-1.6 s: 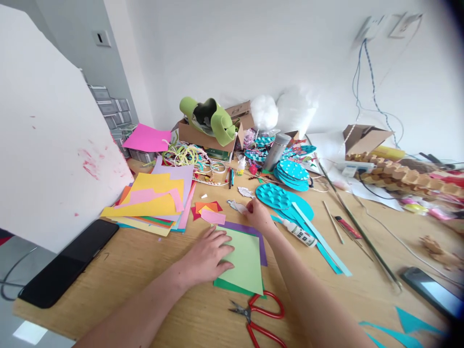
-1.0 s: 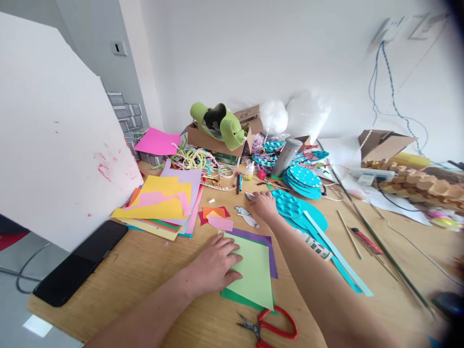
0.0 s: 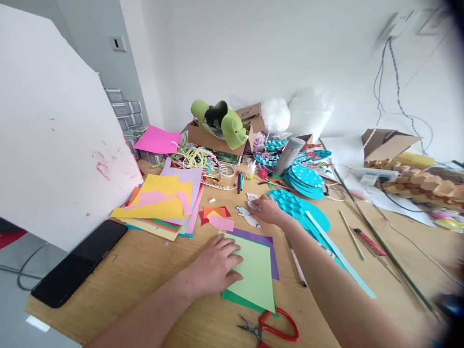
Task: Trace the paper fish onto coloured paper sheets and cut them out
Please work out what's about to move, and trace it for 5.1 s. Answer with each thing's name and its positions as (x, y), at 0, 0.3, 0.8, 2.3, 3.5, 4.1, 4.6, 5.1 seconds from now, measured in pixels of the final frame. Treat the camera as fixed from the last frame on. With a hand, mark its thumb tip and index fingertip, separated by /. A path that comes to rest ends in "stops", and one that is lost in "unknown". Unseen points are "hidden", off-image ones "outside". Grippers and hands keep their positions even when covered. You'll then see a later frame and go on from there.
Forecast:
right hand: (251, 210)/(251, 205) (252, 207)/(252, 204) (258, 200)/(256, 198) (254, 195)/(254, 196) (257, 192)/(258, 196) (264, 193)/(261, 194) (262, 198)/(260, 199) (248, 199)/(253, 195)

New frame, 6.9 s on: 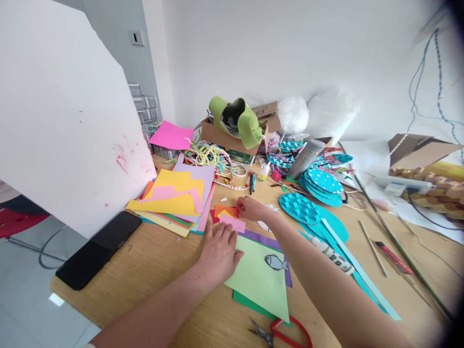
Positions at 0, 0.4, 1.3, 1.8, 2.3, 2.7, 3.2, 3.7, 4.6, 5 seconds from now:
round paper fish template: (275, 262) (275, 262) (275, 262) (275, 262) (275, 262) (275, 262) (275, 262) (274, 262) (286, 250) (279, 254)
right hand: (241, 215)/(237, 210) (241, 210)/(236, 206) (239, 206)/(240, 204) (229, 212)/(236, 211) (240, 201)/(241, 205) (250, 204)/(247, 204) (283, 251)/(281, 251) (283, 269)/(282, 265) (292, 254)/(296, 253) (289, 255)/(291, 252)

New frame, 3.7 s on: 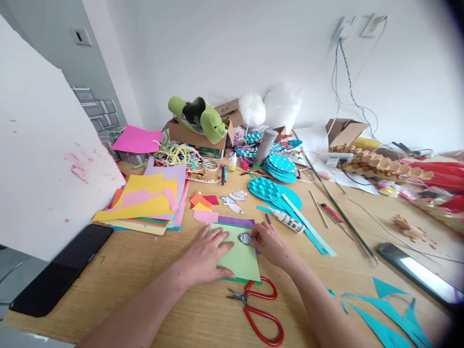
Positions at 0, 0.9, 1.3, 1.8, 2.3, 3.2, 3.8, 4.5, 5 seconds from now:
round paper fish template: (246, 238) (251, 224) (247, 229) (245, 231) (247, 230) (255, 219) (253, 221) (244, 242) (243, 238)
left hand: (235, 279)/(236, 245) (240, 252)/(237, 248) (239, 253)/(236, 248) (241, 252)/(243, 234) (241, 254)/(240, 236) (235, 242)/(240, 231) (239, 243)/(244, 236) (245, 251)/(246, 232) (245, 247)/(243, 231)
right hand: (254, 242)/(252, 239) (255, 226)/(260, 225) (254, 228)/(257, 225) (251, 230)/(254, 227) (254, 227)/(256, 225) (263, 220)/(263, 220) (262, 221)/(262, 220) (251, 238)/(250, 233) (250, 236)/(249, 233)

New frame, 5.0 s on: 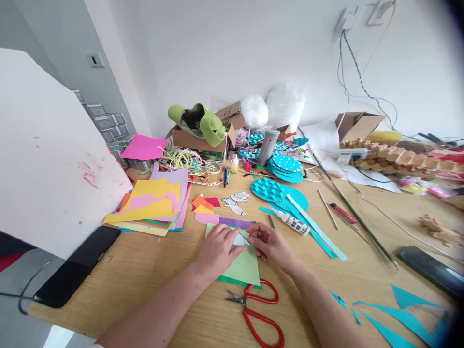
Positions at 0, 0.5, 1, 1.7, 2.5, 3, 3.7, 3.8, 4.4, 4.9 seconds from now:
round paper fish template: (241, 240) (258, 216) (256, 217) (252, 223) (244, 235) stops
left hand: (243, 249)/(242, 232) (233, 233)/(232, 216) (239, 247)/(243, 246) (240, 250)/(243, 250) (240, 253)/(242, 252) (244, 255)/(248, 240) stops
right hand: (247, 238)/(248, 234) (267, 218)/(270, 216) (266, 219)/(269, 216) (262, 222)/(265, 218) (251, 233)/(254, 227) (252, 234)/(253, 228) (255, 240)/(253, 236) stops

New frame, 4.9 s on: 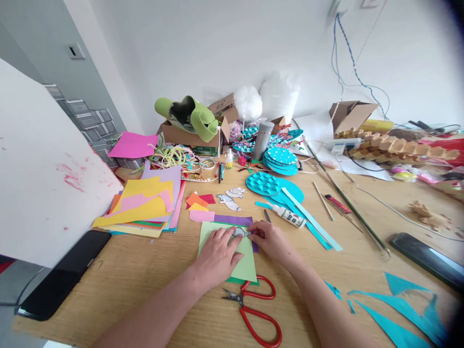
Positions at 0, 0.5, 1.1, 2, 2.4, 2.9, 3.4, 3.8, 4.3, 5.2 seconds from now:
right hand: (251, 235)/(248, 233) (251, 235)/(248, 233) (250, 234)/(248, 231) (251, 235)/(250, 233) (253, 232)/(252, 232) (250, 235)/(247, 233) (252, 234)/(247, 232) (251, 234)/(247, 233) (252, 233)/(250, 234) (273, 222)/(275, 231)

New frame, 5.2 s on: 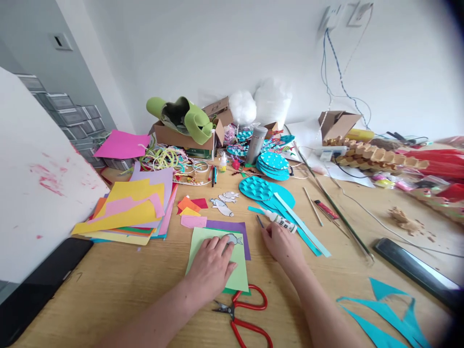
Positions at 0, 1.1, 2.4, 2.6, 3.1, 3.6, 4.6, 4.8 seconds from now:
white pen with dark tip: (262, 225) (238, 219) (235, 218) (236, 217) (239, 218) (240, 217) (244, 217) (244, 217)
right hand: (265, 228)/(267, 237) (234, 215)/(236, 225) (228, 220)/(227, 226) (230, 218)/(229, 224) (234, 217)/(233, 224) (233, 219)/(233, 224) (237, 219)/(237, 222) (238, 219)/(238, 222)

